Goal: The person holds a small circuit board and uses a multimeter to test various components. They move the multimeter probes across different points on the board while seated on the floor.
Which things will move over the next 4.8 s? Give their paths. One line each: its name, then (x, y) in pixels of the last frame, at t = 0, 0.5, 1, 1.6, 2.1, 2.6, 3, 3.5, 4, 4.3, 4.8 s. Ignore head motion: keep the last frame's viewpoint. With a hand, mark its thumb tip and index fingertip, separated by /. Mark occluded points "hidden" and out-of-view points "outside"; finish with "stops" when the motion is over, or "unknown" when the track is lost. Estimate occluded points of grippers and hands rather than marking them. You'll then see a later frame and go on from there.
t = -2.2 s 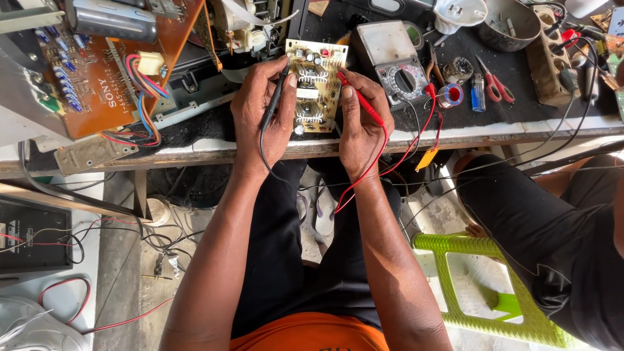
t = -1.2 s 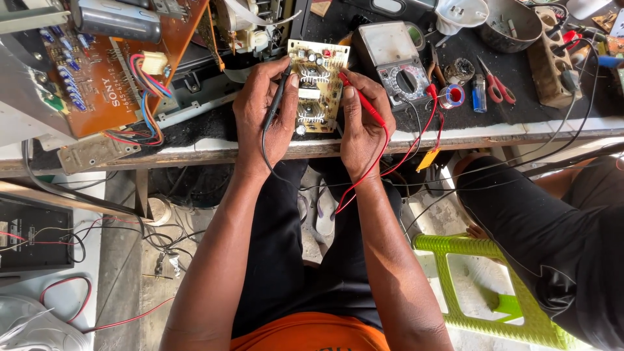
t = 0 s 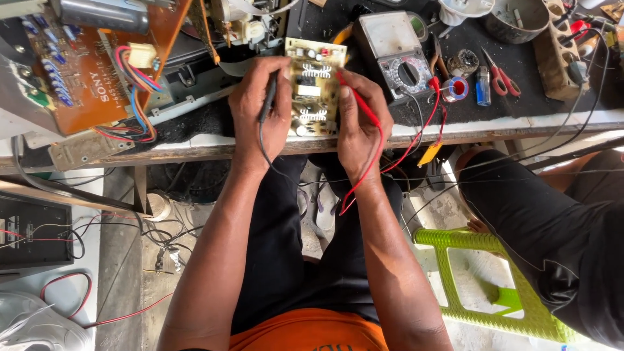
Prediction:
small yellow circuit board: (314, 88) (311, 86) (312, 64) (320, 66) (317, 59) stops
red multimeter probe: (360, 101) (360, 99) (374, 71) (378, 75) (372, 72) (375, 76) stops
black multimeter probe: (268, 98) (270, 97) (263, 93) (260, 87) (257, 87) (253, 102) (267, 95) (262, 86) (267, 88) stops
left hand: (284, 71)/(289, 62) (285, 66)/(289, 56) (280, 64)/(281, 53) (277, 53)/(268, 38) (272, 52)/(268, 47) (252, 66)/(254, 51) (281, 69)/(273, 49) (281, 62)/(278, 42) (283, 62)/(280, 44) stops
right hand: (345, 90)/(343, 77) (344, 83)/(343, 75) (349, 57)/(347, 46) (356, 56)/(353, 44) (354, 52)/(349, 37) (355, 54)/(350, 43) stops

